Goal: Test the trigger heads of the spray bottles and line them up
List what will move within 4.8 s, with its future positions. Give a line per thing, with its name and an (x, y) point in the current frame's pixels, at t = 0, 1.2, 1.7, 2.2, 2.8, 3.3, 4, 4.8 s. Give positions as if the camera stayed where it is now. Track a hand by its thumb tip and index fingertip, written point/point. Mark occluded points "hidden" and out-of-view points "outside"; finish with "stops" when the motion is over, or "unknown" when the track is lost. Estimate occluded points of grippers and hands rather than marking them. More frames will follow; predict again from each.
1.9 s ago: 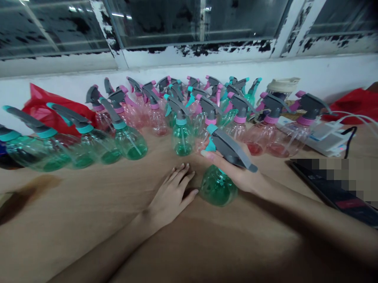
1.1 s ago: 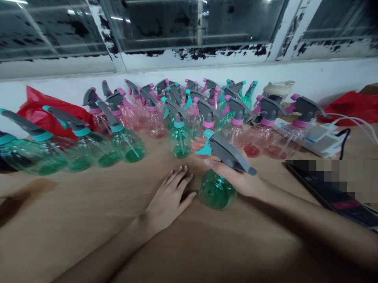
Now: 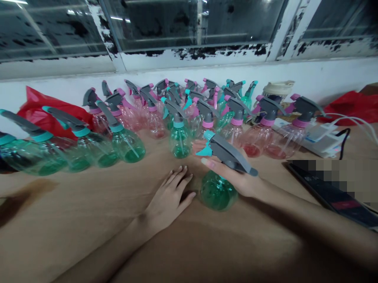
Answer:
right hand: (204, 164)/(198, 150) (206, 165)/(206, 164) (207, 164)/(205, 160) (211, 166)/(221, 170) (212, 166)/(211, 166) (208, 165)/(227, 170) (207, 165)/(209, 166) (203, 167)/(203, 150)

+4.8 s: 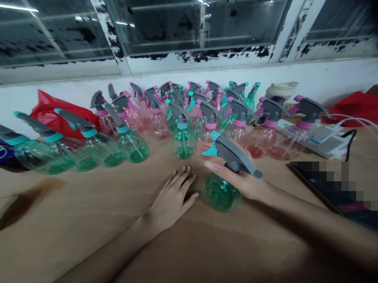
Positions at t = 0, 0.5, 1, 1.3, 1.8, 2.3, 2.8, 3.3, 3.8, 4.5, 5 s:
green spray bottle with teal trigger: (223, 178) (213, 183) (172, 190) (154, 181) (156, 149) (157, 142) (156, 137) stops
green spray bottle with teal trigger: (184, 137) (184, 137) (184, 137) (184, 137) (184, 137) (184, 137) (184, 137) (182, 137) (186, 172) (237, 204) (233, 188)
left hand: (197, 194)/(196, 176) (215, 217)/(203, 173) (180, 214)/(164, 179) (156, 210)/(144, 177) (153, 213)/(146, 187) (153, 213)/(147, 188) (151, 213)/(147, 188) (150, 210)/(149, 188) (181, 203)/(169, 169) (245, 242)/(224, 182) (214, 220)/(208, 178)
right hand: (207, 167)/(207, 149) (199, 172)/(205, 154) (158, 206)/(167, 180) (143, 191)/(158, 176) (146, 152)/(162, 142) (148, 143)/(163, 138) (168, 142)/(178, 138) (173, 139)/(190, 133) (177, 177)/(198, 156) (223, 200)/(213, 165) (218, 169)/(210, 158)

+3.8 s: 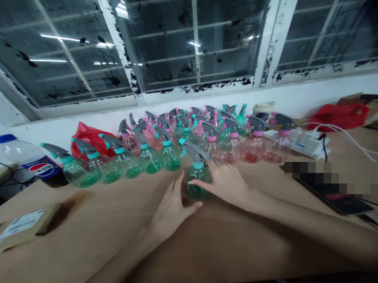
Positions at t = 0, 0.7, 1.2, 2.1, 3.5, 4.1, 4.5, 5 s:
green spray bottle with teal trigger: (198, 174) (240, 191) (235, 177) (228, 171) stops
left hand: (196, 199)/(185, 173) (251, 223)/(229, 178) (225, 215)/(216, 180) (221, 209)/(211, 181) stops
right hand: (192, 176)/(207, 161) (227, 181)/(218, 161) (222, 165)/(216, 158) (217, 160)/(219, 163) (217, 159)/(219, 162) (218, 160)/(218, 163) (217, 160)/(212, 156) (217, 158)/(217, 160)

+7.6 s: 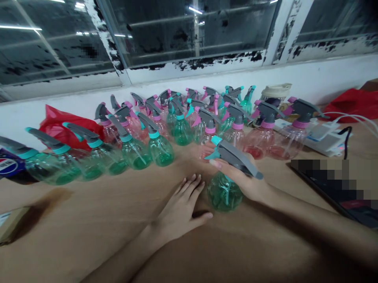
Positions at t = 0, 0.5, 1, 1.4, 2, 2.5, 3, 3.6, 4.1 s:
green spray bottle with teal trigger: (226, 178) (226, 179) (228, 178) (227, 180) (231, 185) (199, 167) (184, 149) (183, 142) (183, 140)
right hand: (213, 166)/(210, 162) (213, 163)/(213, 163) (212, 165)/(210, 158) (215, 175)/(212, 151) (227, 203)/(229, 172) (194, 181)/(202, 153) (179, 158)/(190, 145) (178, 152)/(189, 138) (202, 147)/(205, 146)

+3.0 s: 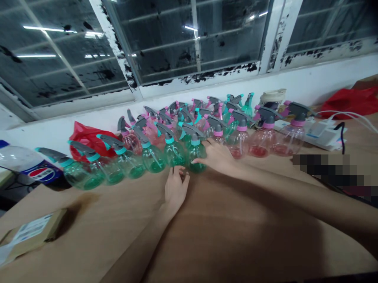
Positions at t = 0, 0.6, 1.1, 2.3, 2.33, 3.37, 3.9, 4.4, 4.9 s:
pink spray bottle with pink trigger: (219, 138) (219, 138) (216, 142) (220, 179) (220, 180) (232, 177) (234, 168) stops
left hand: (185, 174)/(185, 172) (186, 175)/(187, 172) (187, 176)/(188, 172) (218, 196)/(209, 173) (219, 198)/(210, 173) (227, 215)/(215, 171) (222, 208)/(209, 175) (220, 202)/(210, 175) (220, 200)/(211, 178)
right hand: (193, 158)/(202, 147) (192, 153)/(200, 141) (213, 147)/(216, 147) (216, 186)/(227, 170) (217, 188)/(227, 171) (214, 169)/(214, 164) (217, 161)/(221, 160) stops

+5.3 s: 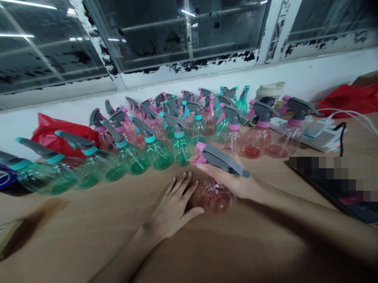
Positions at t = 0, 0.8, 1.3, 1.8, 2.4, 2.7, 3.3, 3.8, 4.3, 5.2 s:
right hand: (201, 170)/(194, 166) (201, 168)/(200, 169) (201, 169)/(200, 169) (200, 168)/(202, 167) (202, 170)/(201, 167) (201, 171)/(200, 168) (202, 169)/(201, 170) (203, 170)/(196, 164) (203, 172)/(194, 160) (203, 169)/(205, 172)

